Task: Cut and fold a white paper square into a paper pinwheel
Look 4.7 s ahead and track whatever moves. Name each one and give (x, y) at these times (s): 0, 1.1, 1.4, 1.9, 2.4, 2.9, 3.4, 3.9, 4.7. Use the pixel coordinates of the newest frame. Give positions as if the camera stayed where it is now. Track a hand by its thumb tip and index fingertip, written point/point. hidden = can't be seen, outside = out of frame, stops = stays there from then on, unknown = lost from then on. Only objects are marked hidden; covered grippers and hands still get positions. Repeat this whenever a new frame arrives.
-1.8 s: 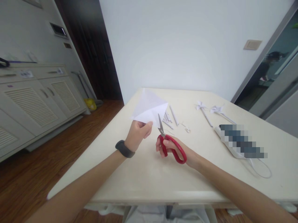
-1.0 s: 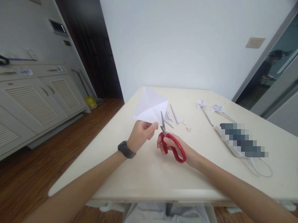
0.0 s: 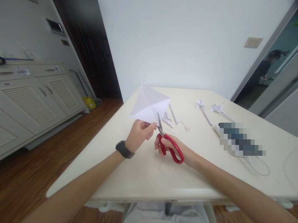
left hand: (156, 123)/(148, 137) (157, 123)/(149, 137) (156, 122)/(150, 136) (155, 120)/(154, 131) (155, 121)/(149, 135) (156, 122)/(148, 136) (156, 122)/(149, 135) (156, 123)/(148, 137) (156, 123)/(148, 138)

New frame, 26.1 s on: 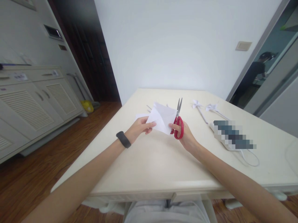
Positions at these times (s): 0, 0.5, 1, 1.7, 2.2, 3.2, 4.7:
creased white paper square: (162, 118) (163, 117) (149, 108) (149, 108) (150, 107) (150, 107) (154, 106)
red-handled scissors: (178, 120) (179, 119) (173, 123) (164, 135) stops
left hand: (157, 124)/(156, 126) (165, 130)/(160, 138) (156, 121)/(150, 134) (155, 121)/(149, 134) (156, 122)/(148, 134) (156, 122)/(148, 134) (156, 121)/(151, 127)
right hand: (171, 125)/(170, 123) (171, 124)/(172, 124) (174, 120)/(167, 129) (165, 131)/(157, 145) (165, 131)/(158, 146) (163, 132)/(156, 145) (164, 132)/(154, 144)

